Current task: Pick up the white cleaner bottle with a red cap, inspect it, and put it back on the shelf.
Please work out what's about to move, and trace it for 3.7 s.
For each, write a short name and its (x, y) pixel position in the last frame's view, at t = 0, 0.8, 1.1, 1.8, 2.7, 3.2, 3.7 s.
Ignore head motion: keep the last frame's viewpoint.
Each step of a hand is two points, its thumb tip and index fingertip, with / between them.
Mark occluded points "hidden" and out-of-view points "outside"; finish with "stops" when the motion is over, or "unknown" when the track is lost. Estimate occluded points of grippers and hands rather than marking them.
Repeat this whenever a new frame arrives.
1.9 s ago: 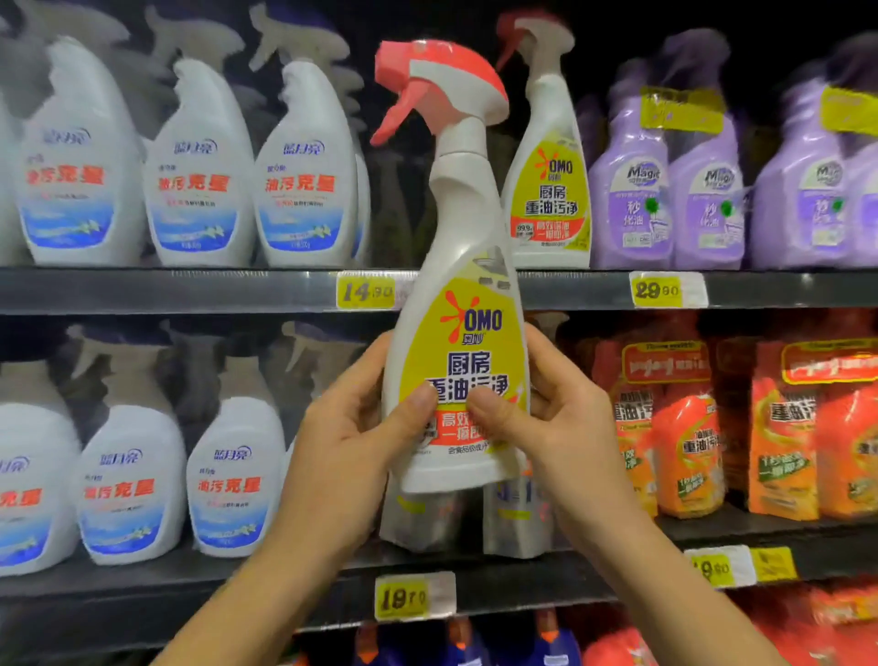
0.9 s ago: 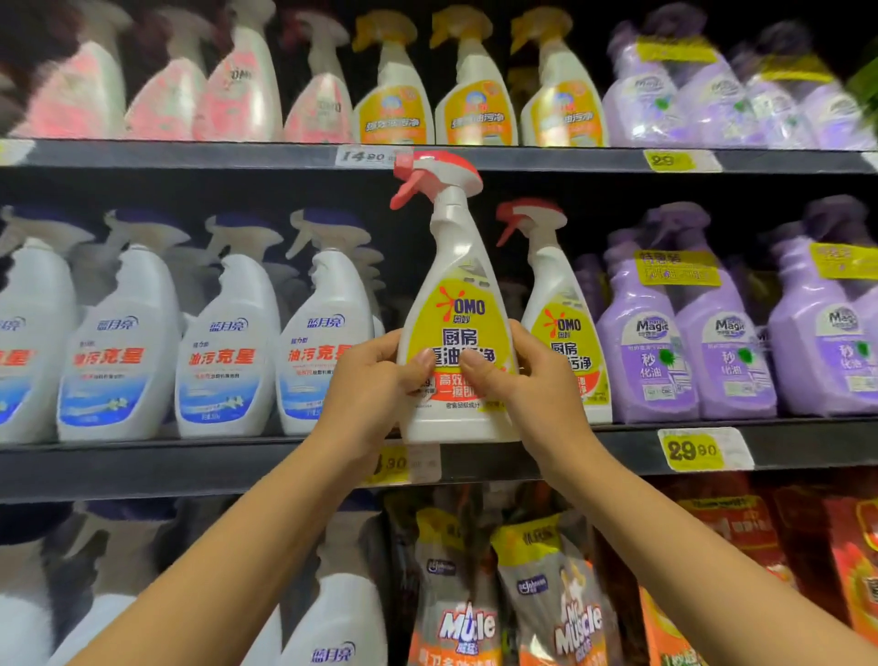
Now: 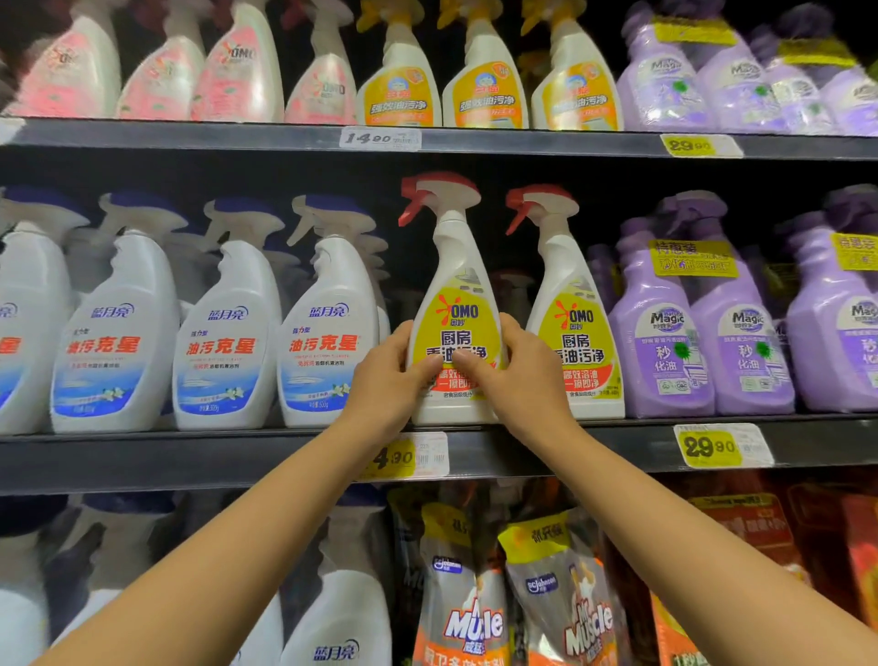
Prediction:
white OMO spray bottle with red cap: (571, 316) (568, 314) (574, 306) (590, 397) outside outside outside
left hand: (442, 350)/(433, 323) (438, 354)/(417, 318) (439, 356)/(420, 326) (582, 496)/(530, 413) outside outside outside
right hand: (454, 348)/(477, 327) (537, 296)/(580, 272) (540, 290)/(572, 279) (569, 343)/(577, 359) outside outside outside

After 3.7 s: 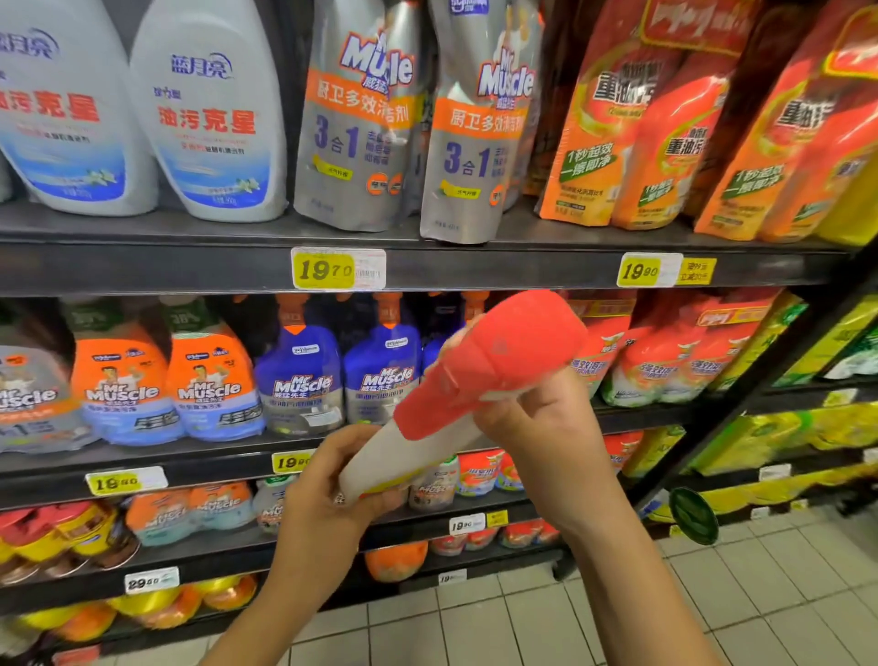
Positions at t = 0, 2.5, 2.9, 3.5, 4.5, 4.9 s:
white OMO spray bottle with red cap: (446, 412) hidden hidden (583, 383) (525, 385) (516, 356)

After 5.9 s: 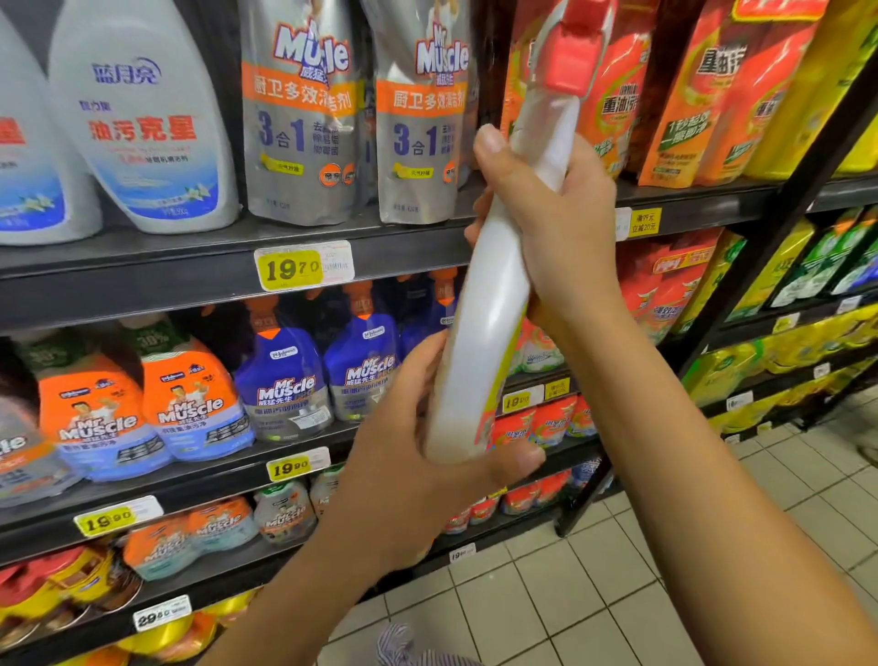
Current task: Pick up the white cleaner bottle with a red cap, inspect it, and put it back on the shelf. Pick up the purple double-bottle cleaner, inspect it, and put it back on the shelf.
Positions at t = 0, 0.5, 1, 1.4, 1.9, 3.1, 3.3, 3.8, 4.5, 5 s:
white OMO spray bottle with red cap: (501, 268) (458, 276) outside outside outside outside outside outside outside outside
left hand: (551, 476)/(492, 336) (462, 440)/(470, 358) (461, 220)/(422, 133) outside outside outside outside outside outside outside
right hand: (481, 148)/(501, 164) (473, 195)/(452, 165) outside outside outside outside outside outside outside outside

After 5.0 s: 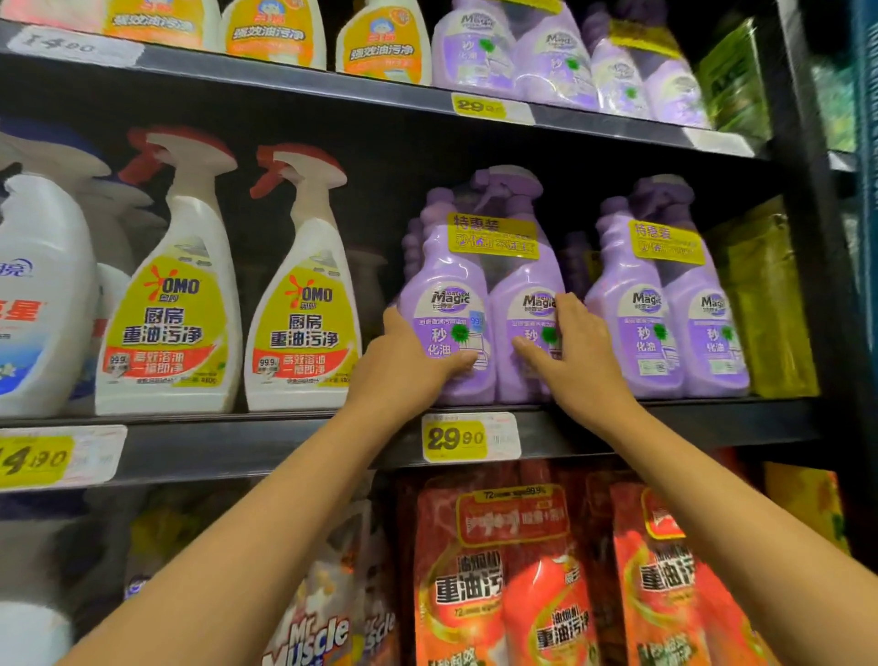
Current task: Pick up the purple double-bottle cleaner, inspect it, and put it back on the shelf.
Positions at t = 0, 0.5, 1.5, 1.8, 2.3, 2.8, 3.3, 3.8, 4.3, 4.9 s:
purple Magic cleaner twin pack: (488, 295) (484, 290) (475, 275) (468, 301) (444, 616) outside outside outside outside outside
left hand: (476, 352)/(403, 314) (451, 345)/(402, 314) (439, 292)/(398, 291) (427, 324)/(385, 306) outside/(332, 647) unknown
right hand: (514, 341)/(542, 317) (543, 333)/(555, 296) (524, 282)/(518, 303) (526, 301)/(513, 318) outside outside unknown

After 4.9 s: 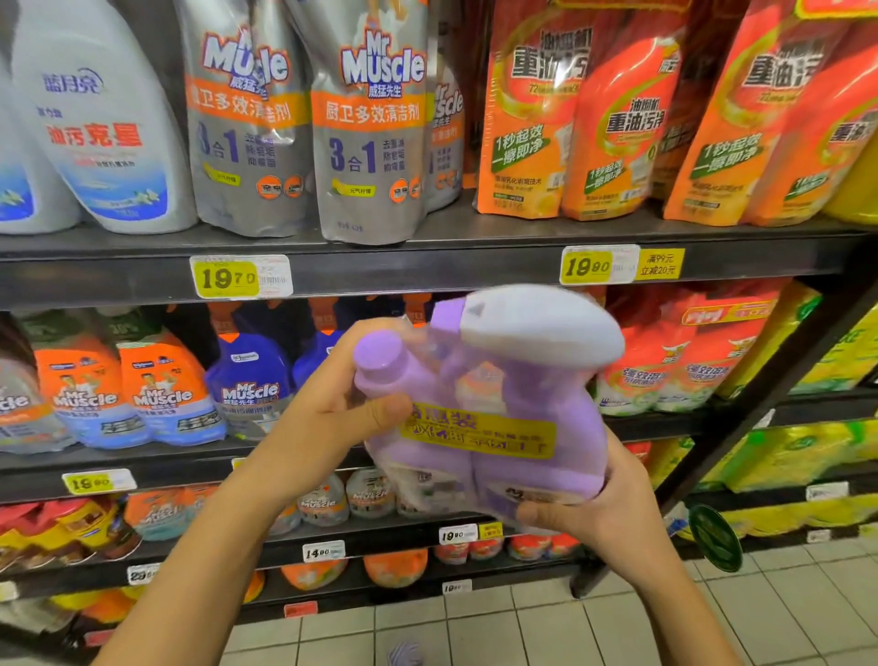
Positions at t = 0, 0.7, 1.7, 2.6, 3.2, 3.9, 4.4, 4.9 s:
purple Magic cleaner twin pack: (480, 419) (539, 337) (588, 304) (486, 376) (512, 380) (523, 352) (658, 388) outside
left hand: (431, 406)/(428, 331) (455, 414)/(438, 322) (459, 416)/(453, 339) (407, 425)/(457, 387) (455, 414)/(466, 400) (450, 382)/(462, 374) unknown
right hand: (521, 522)/(535, 425) (620, 401)/(594, 385) (602, 423)/(639, 293) (588, 416)/(566, 327) (590, 416)/(562, 397) (615, 465)/(596, 344) unknown

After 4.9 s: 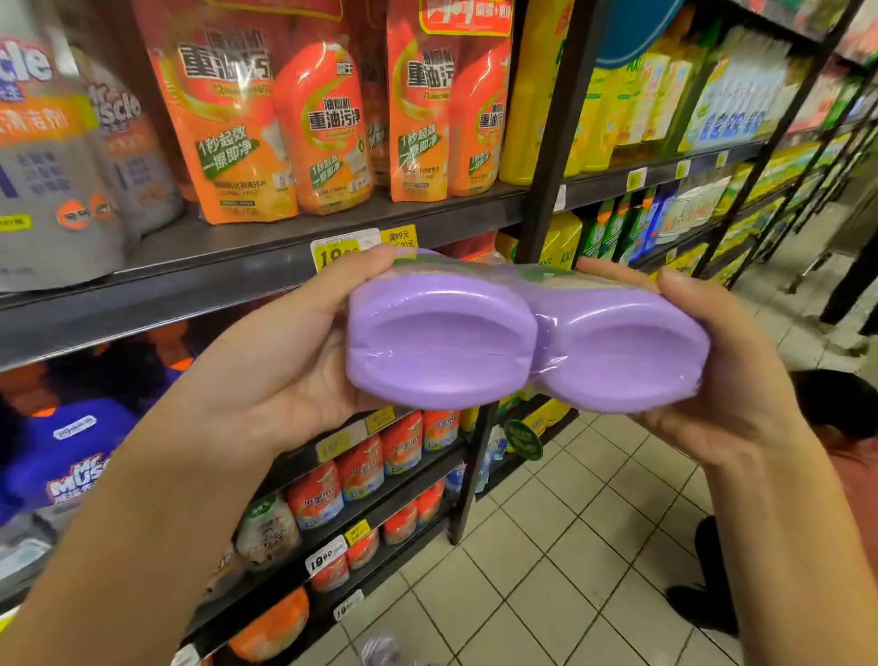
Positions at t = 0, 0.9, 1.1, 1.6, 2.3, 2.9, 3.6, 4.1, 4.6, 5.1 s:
purple Magic cleaner twin pack: (528, 330) (456, 330) (432, 301) (367, 210) (160, 220) (407, 49) outside outside outside outside
left hand: (407, 271)/(450, 310) (402, 385)/(396, 343) (380, 373)/(357, 317) (325, 313)/(202, 187) (179, 246)/(100, 366) outside outside outside outside outside
right hand: (657, 287)/(579, 267) (570, 438)/(567, 261) (519, 402)/(497, 299) (414, 330)/(456, 245) (315, 266)/(298, 157) (474, 134)/(483, 29) outside outside outside outside

